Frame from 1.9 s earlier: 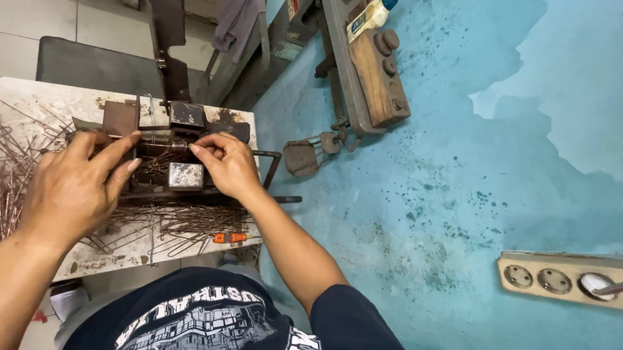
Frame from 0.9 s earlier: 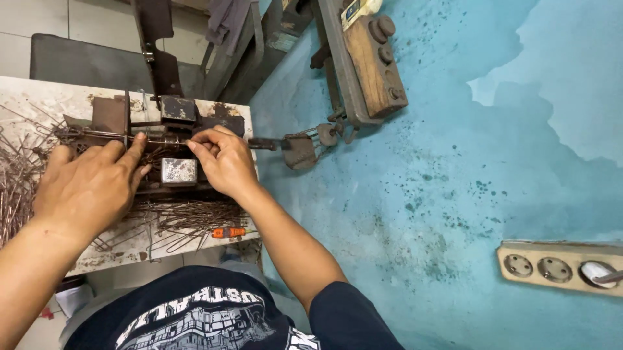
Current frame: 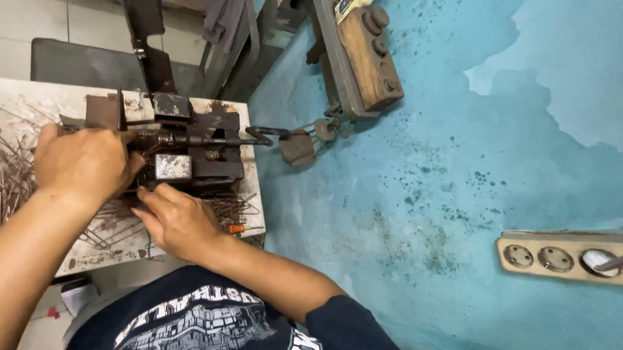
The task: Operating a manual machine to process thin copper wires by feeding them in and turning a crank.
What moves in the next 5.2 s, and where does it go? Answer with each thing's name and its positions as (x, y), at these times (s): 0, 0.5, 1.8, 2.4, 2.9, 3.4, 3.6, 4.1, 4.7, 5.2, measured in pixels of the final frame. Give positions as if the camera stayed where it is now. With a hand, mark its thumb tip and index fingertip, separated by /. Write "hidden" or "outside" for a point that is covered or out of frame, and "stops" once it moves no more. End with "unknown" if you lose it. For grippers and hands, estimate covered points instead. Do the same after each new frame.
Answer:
metal hand crank: (259, 136) (259, 136) (246, 114) (247, 146) (259, 162) (246, 98) (243, 142) (231, 128) (229, 154) (238, 151)
hinged metal lever with black handle: (144, 19) (144, 19) (144, 19) (144, 19) (161, 90) (176, 154) (175, 155) (177, 154) (172, 152) (177, 157)
thin copper wire: (122, 133) (113, 132) (107, 130) (98, 131) stops
left hand: (147, 153)/(109, 180) (135, 158)/(128, 136) (109, 156)/(136, 109) (128, 65)/(98, 32) unknown
right hand: (135, 212)/(136, 191) (243, 170)/(247, 168) (247, 148)/(245, 116) (245, 187)/(246, 161) (272, 213)/(267, 202) (261, 77)/(262, 69) (243, 143)/(246, 146) (289, 180)/(285, 172) (263, 208)/(263, 203) (249, 184)/(254, 181)

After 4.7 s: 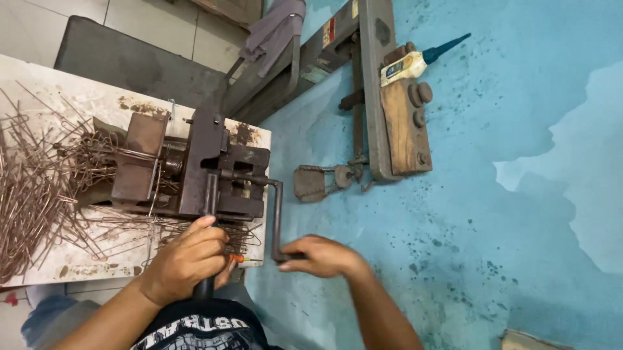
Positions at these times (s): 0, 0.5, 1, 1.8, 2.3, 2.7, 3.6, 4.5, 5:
metal hand crank: (277, 220) (271, 198) (298, 146) (310, 153) (276, 209) (332, 259) (324, 266) (319, 258) (297, 226)
hinged metal lever with black handle: (206, 187) (210, 191) (211, 186) (215, 187) (214, 189) (215, 194) hidden (221, 102) (221, 102)
right hand: (282, 259)/(280, 248) (265, 219)/(269, 215) (310, 130)/(314, 117) (325, 138)/(322, 127) (261, 239)/(262, 228) (321, 249)/(318, 239) (300, 272)/(298, 257) (294, 269)/(295, 253) (256, 253)/(261, 231)

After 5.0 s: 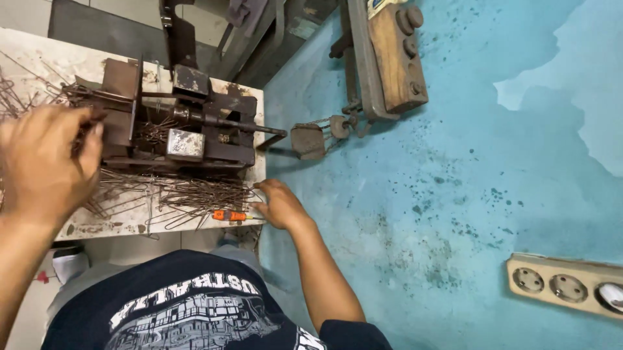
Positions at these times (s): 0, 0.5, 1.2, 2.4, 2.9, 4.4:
metal hand crank: (272, 141) (272, 141) (272, 141) (272, 141) (272, 141) (272, 104)
thin copper wire: hidden hidden (129, 184) (130, 105) (127, 104) (116, 103)
left hand: (99, 128)/(89, 119) (101, 224)/(97, 206) (86, 197)/(89, 188) (138, 145)/(139, 101) (156, 127)/(146, 103) (132, 131)/(153, 88)
right hand: (251, 204)/(255, 185) (155, 226)/(149, 212) (176, 208)/(171, 182) (177, 105)/(183, 107) (173, 116)/(180, 119) (264, 140)/(265, 104)

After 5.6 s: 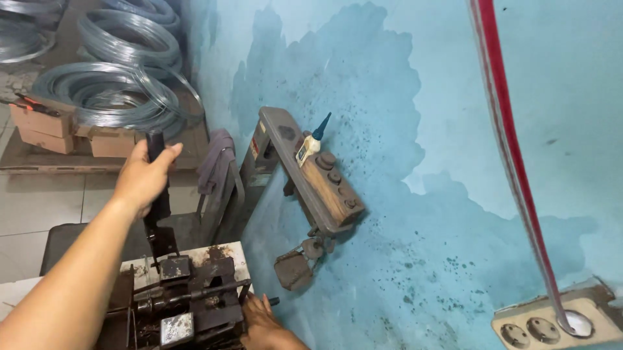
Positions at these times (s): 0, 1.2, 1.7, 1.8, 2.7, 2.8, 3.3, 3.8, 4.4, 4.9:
metal hand crank: (244, 293) (232, 256) (229, 299) (234, 269) (231, 261) (234, 247) (227, 307) (233, 254) (230, 308) (263, 314)
hinged metal lever with black handle: (158, 204) (175, 307) (175, 312) (174, 312) (175, 309) (177, 310) (175, 310) (174, 306) (172, 300) (161, 208)
left hand: (178, 148)/(171, 153) outside outside outside outside outside outside outside (210, 349)/outside (179, 168)/(161, 167)
right hand: (242, 335)/(241, 304) (238, 241)/(234, 231) (275, 335)/(273, 328) (274, 267)/(269, 257) (269, 250)/(268, 239) (251, 227)/(250, 215) outside/(266, 343) (239, 240)/(238, 234) outside (262, 342)/(286, 349)

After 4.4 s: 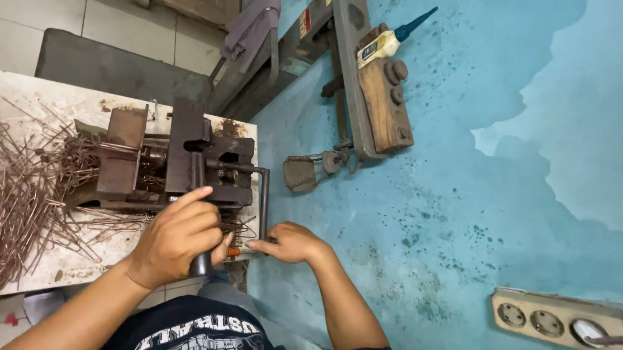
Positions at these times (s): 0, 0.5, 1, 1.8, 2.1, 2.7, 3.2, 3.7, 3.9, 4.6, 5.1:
metal hand crank: (264, 205) (294, 220) (286, 217) (275, 202) (266, 185) stops
hinged metal lever with black handle: (193, 169) (195, 53) (194, 45) (183, 47) stops
thin copper wire: hidden hidden hidden hidden hidden hidden hidden (153, 247) (172, 224) (166, 166) (155, 160)
left hand: (230, 236)/(213, 243) (241, 2)/outside (209, 55)/(197, 12) (159, 168)/(158, 169) (140, 171)/(141, 177) (49, 250)/(49, 244) (60, 279)/(62, 269) (152, 269)/(154, 246) (164, 236)/(166, 226) (112, 183)/(104, 163) (140, 193)/(140, 149)
right hand: (247, 246)/(278, 254) (273, 241)/(290, 252) (262, 236)/(279, 250) (252, 226)/(271, 236) (244, 230)/(257, 211) (98, 269)/(109, 258) (94, 263)/(107, 266) (156, 253)/(166, 249) (180, 235)/(177, 222) (233, 188)/(237, 191) (200, 165)/(205, 168)

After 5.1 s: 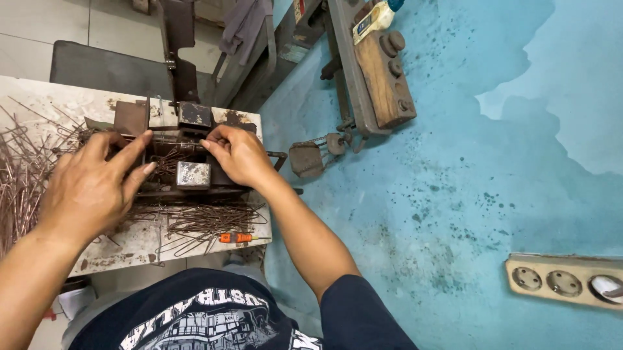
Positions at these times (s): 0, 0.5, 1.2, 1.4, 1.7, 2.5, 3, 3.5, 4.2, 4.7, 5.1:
metal hand crank: (278, 164) (278, 164) (280, 157) (268, 160) (266, 137) (265, 185) (272, 187) (276, 110) (277, 179) (263, 153) (285, 149)
hinged metal lever with black handle: (179, 25) (179, 25) (179, 25) (179, 25) (179, 25) (182, 16) (195, 46) (199, 151) (198, 160) (196, 155) (197, 154)
thin copper wire: (161, 140) (130, 134) (130, 134) (121, 133) (122, 130) (128, 137) stops
left hand: (149, 170)/(145, 129) (170, 157)/(154, 142) (149, 156)/(149, 137) (141, 154)/(148, 136) (148, 161)/(160, 116) outside (235, 7)/(222, 10) (227, 211)/(224, 210) (230, 218)/(215, 226) (229, 211)/(214, 222) (230, 212)/(217, 221)
right hand: (202, 141)/(208, 145) (187, 169)/(192, 173) (268, 167)/(275, 151) (259, 167)/(270, 174) (259, 161)/(261, 128) (266, 225)/(265, 213) (280, 228)/(278, 216) (286, 82)/(289, 75) (293, 215)/(292, 209) (261, 153)/(259, 151) (316, 167)/(313, 159)

